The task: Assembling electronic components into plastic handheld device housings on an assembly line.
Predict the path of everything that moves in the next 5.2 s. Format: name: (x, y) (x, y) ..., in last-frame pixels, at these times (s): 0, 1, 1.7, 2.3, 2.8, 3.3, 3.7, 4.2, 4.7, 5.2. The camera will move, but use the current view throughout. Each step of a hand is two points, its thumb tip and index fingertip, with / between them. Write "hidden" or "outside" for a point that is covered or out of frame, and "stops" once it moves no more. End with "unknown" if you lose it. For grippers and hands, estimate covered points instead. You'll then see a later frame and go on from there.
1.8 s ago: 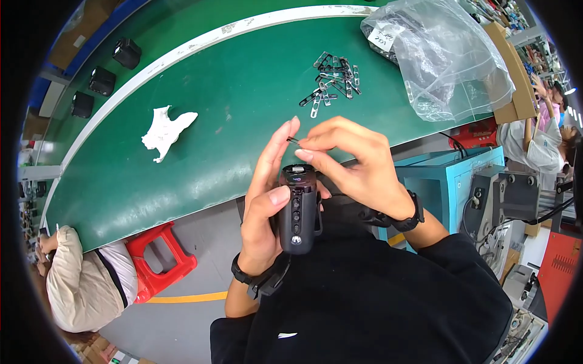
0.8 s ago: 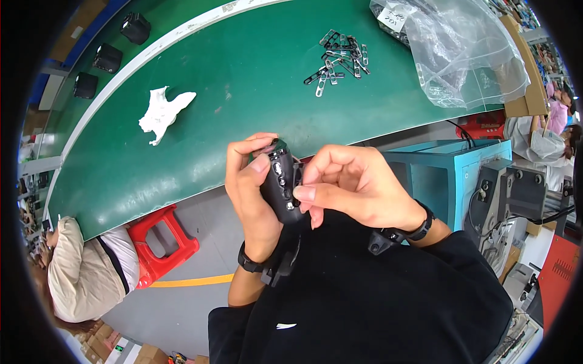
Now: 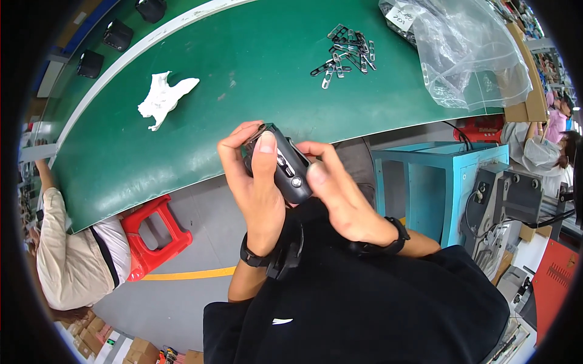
black handheld device: (282, 166) (300, 174) (279, 186) (282, 186) (293, 187) (279, 157) (239, 147) (251, 167) (325, 148) outside
left hand: (271, 141)/(260, 131) (316, 183)/(287, 167) (301, 184)/(242, 159) (281, 176)/(257, 158) (272, 201)/(263, 171) (265, 165)/(244, 142) (238, 152)/(218, 133) (260, 169)/(235, 146) (302, 155)/(288, 122) outside
right hand: (299, 170)/(294, 153) (324, 152)/(293, 164) (289, 154)/(272, 172) (286, 155)/(278, 182) (293, 186)/(273, 179) (297, 142)/(267, 141) (273, 125)/(244, 122) (309, 156)/(257, 130) (361, 155)/(292, 103) outside

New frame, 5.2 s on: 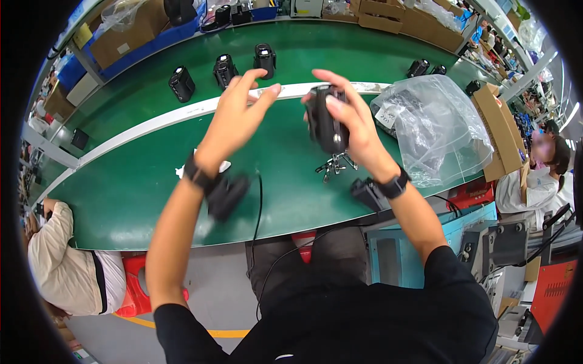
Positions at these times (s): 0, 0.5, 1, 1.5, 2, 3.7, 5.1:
black handheld device: (329, 118) (311, 55) (329, 64) (383, 71) stops
black handheld device: (264, 60) (272, 61) (293, 131) (243, 248) (257, 250) (289, 250) (320, 241)
left hand: (272, 91)/(262, 75) (280, 70)/(268, 50) (274, 127)/(282, 116) (211, 241)/(245, 224) (237, 245)/(250, 221) (290, 261)/(256, 236) (274, 248)/(276, 226)
right hand: (320, 109)/(310, 78) (303, 61)/(321, 47) (318, 71)/(331, 49) (333, 84)/(338, 64) (342, 138)/(344, 134) (306, 234)/(283, 240) (331, 225)/(295, 238)

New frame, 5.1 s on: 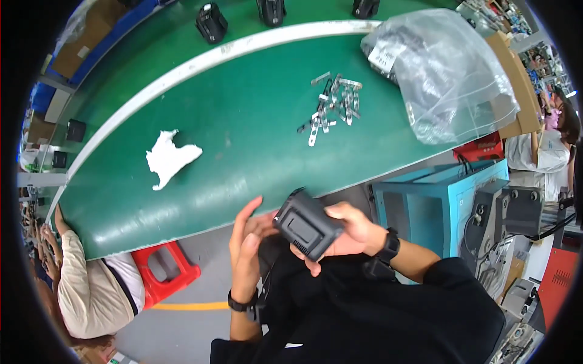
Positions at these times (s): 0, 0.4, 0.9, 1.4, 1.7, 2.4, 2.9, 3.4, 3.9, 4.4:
black handheld device: (307, 224) outside outside (407, 1) stops
black handheld device: (271, 11) (271, 11) outside (263, 212) (271, 232) (269, 262) (275, 256) (270, 232) (265, 221) (270, 237)
small black button trim strip: hidden hidden hidden hidden (330, 95) (304, 191) (275, 187) (276, 221) (271, 215) hidden
left hand: (257, 229)/(260, 200) (236, 245)/(241, 228) (248, 250)/(240, 223) (269, 202)/(270, 158) (276, 218)/(278, 178) (284, 285)/(289, 204) (297, 279)/(300, 213) (246, 205)/(262, 185) (253, 199)/(252, 181) (267, 227)/(239, 207)
right hand: (323, 196)/(282, 213) (310, 4)/outside (290, 17)/outside (337, 97)/(339, 84) (336, 100)/(338, 92) (314, 192)/(303, 182) (288, 200)/(282, 194) (285, 233)/(292, 234) (280, 222)/(287, 216) (291, 225)/(278, 203)

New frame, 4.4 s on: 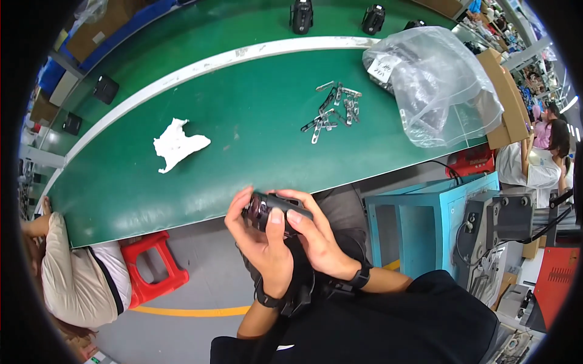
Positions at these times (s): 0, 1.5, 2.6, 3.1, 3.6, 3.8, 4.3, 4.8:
black handheld device: (276, 215) (314, 212) (270, 14) stops
black handheld device: (302, 15) (302, 15) (326, 21) (257, 194) (293, 209) (308, 222) (294, 217) (271, 200)
small black button trim strip: hidden hidden hidden (331, 97) (315, 131) (308, 177) (292, 166) (289, 199)
left hand: (270, 213)/(244, 192) (285, 220)/(272, 191) (295, 214)/(269, 169) (279, 199)/(250, 163) (314, 224)/(294, 165) (333, 256)/(333, 185) (324, 243)/(319, 183) (262, 178)/(272, 166)
right hand: (293, 211)/(280, 193) (331, 189)/(298, 198) (314, 14)/outside (335, 97)/(330, 84) (325, 119)/(324, 113) (307, 175)/(302, 169) (300, 173)/(299, 171) (298, 206)/(301, 204)

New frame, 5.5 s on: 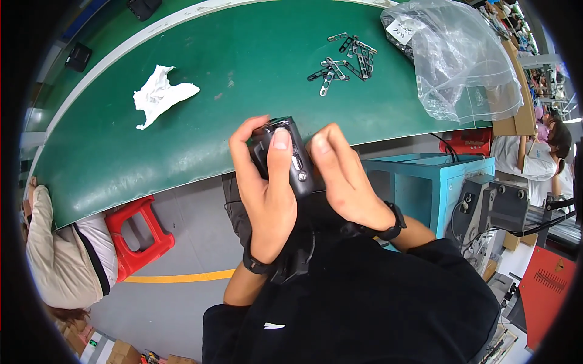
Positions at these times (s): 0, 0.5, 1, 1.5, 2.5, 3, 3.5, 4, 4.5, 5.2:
black handheld device: (286, 157) (278, 182) (276, 195) (279, 200) outside stops
black handheld device: (143, 7) (143, 7) (143, 7) (143, 7) (143, 7) outside (271, 201) (273, 175) (281, 165) (272, 156)
small black button trim strip: (296, 161) (283, 179) hidden hidden hidden hidden hidden hidden hidden hidden
small black button trim strip: hidden hidden hidden hidden hidden (332, 14) (308, 122) (321, 106) (285, 159) (276, 157)
left hand: (281, 138)/(267, 122) (286, 185)/(247, 164) (289, 184)/(244, 159) (293, 175)/(258, 150) outside unknown
right hand: (310, 151)/(309, 153) (309, 172)/(289, 154) (300, 159)/(277, 170) (287, 161)/(267, 177) (322, 20)/(322, 4) (342, 25)/(340, 24) (308, 114)/(294, 108) (323, 106)/(323, 109) (291, 161)/(303, 163) (301, 135)/(293, 130)

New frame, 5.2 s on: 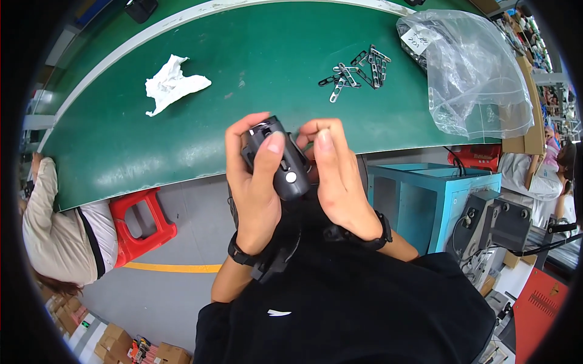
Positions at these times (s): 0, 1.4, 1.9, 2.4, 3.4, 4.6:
black handheld device: (278, 159) (284, 199) (365, 124) outside outside hidden
black handheld device: (140, 9) (140, 9) (140, 9) (140, 9) (266, 70) (285, 174)
small black button trim strip: hidden hidden hidden hidden (347, 81) (286, 162)
left hand: (273, 134)/(270, 117) (300, 183)/(274, 157) (230, 186)/(230, 149) outside (256, 94)/(291, 66) (256, 110)/(289, 124)
right hand: (308, 141)/(301, 135) (291, 164)/(270, 177) (413, 113)/(320, 87) outside (364, 85)/(360, 89) (289, 166)/(302, 166)

